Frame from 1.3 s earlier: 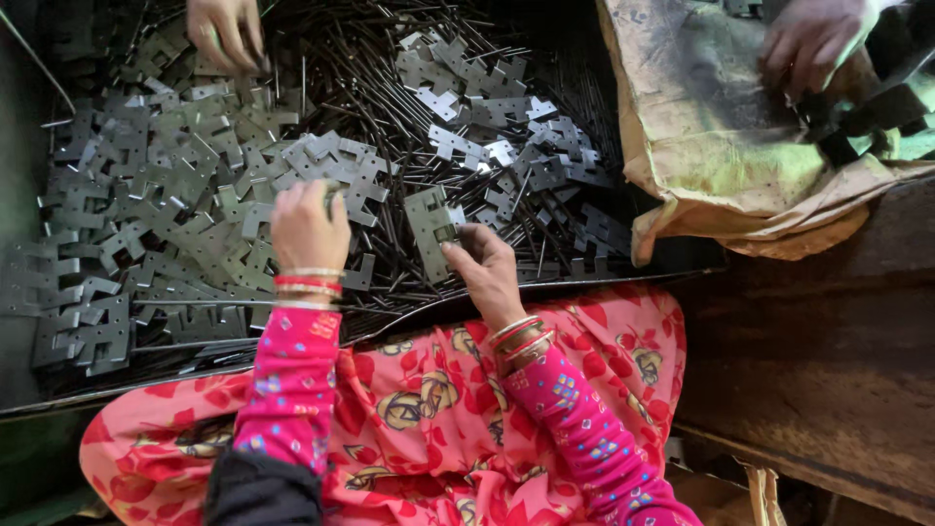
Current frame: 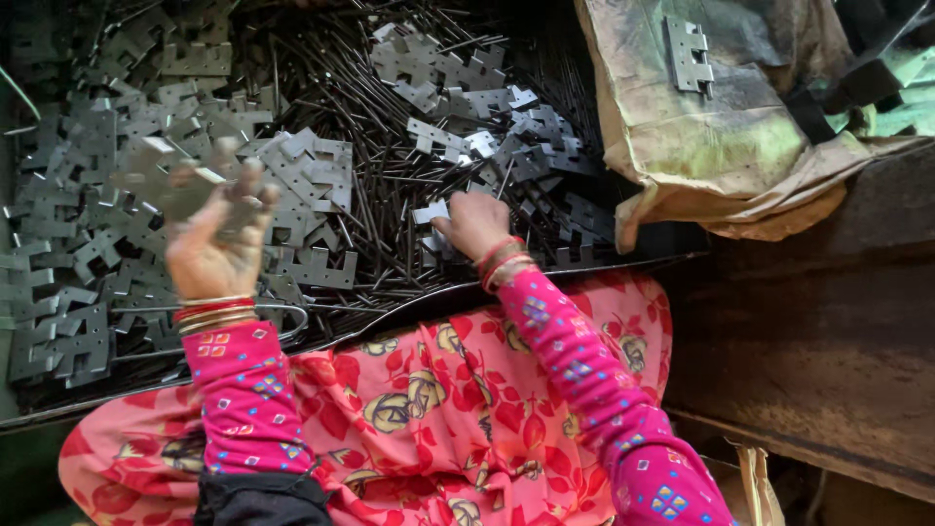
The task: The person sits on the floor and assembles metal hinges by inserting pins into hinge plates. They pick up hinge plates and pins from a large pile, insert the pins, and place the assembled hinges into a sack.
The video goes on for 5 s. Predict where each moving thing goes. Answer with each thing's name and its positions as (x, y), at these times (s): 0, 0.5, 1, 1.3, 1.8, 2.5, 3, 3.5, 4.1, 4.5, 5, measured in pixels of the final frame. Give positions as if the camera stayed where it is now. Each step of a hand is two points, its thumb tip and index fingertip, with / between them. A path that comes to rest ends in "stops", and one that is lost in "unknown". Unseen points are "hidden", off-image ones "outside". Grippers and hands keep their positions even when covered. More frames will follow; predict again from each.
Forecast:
notched steel hinge plate: (168, 181) (426, 236) (303, 222) (336, 239) (372, 232) (478, 185) (727, 64) (713, 58) stops
notched steel hinge plate: hidden (468, 177) (444, 185) (340, 219) (384, 223) (495, 179) (742, 64) (723, 59) stops
notched steel hinge plate: hidden hidden hidden hidden hidden (279, 196) (242, 222) (336, 234) (313, 241) (328, 252) (361, 253)
notched steel hinge plate: hidden hidden hidden hidden hidden hidden hidden hidden (462, 208) (371, 204) (376, 236)
left hand: (229, 210)/(217, 177) (421, 258)/(415, 236) (310, 199)/(329, 197) (317, 199)/(356, 196) (332, 211)/(339, 203) (279, 188)/(280, 197) (228, 203)/(244, 202) (365, 243)/(352, 243) (334, 249)/(326, 243) (311, 222)/(348, 218) (331, 220)/(365, 218)
right hand: (434, 220)/(456, 216) (463, 191)/(481, 185) (442, 196)/(449, 183) (355, 220)/(363, 200) (399, 238)/(395, 232) (494, 195)/(495, 187) (777, 37)/(830, 29) (443, 234)/(459, 217) (499, 193)/(496, 188) (400, 247)/(402, 230) (389, 260)/(384, 244)

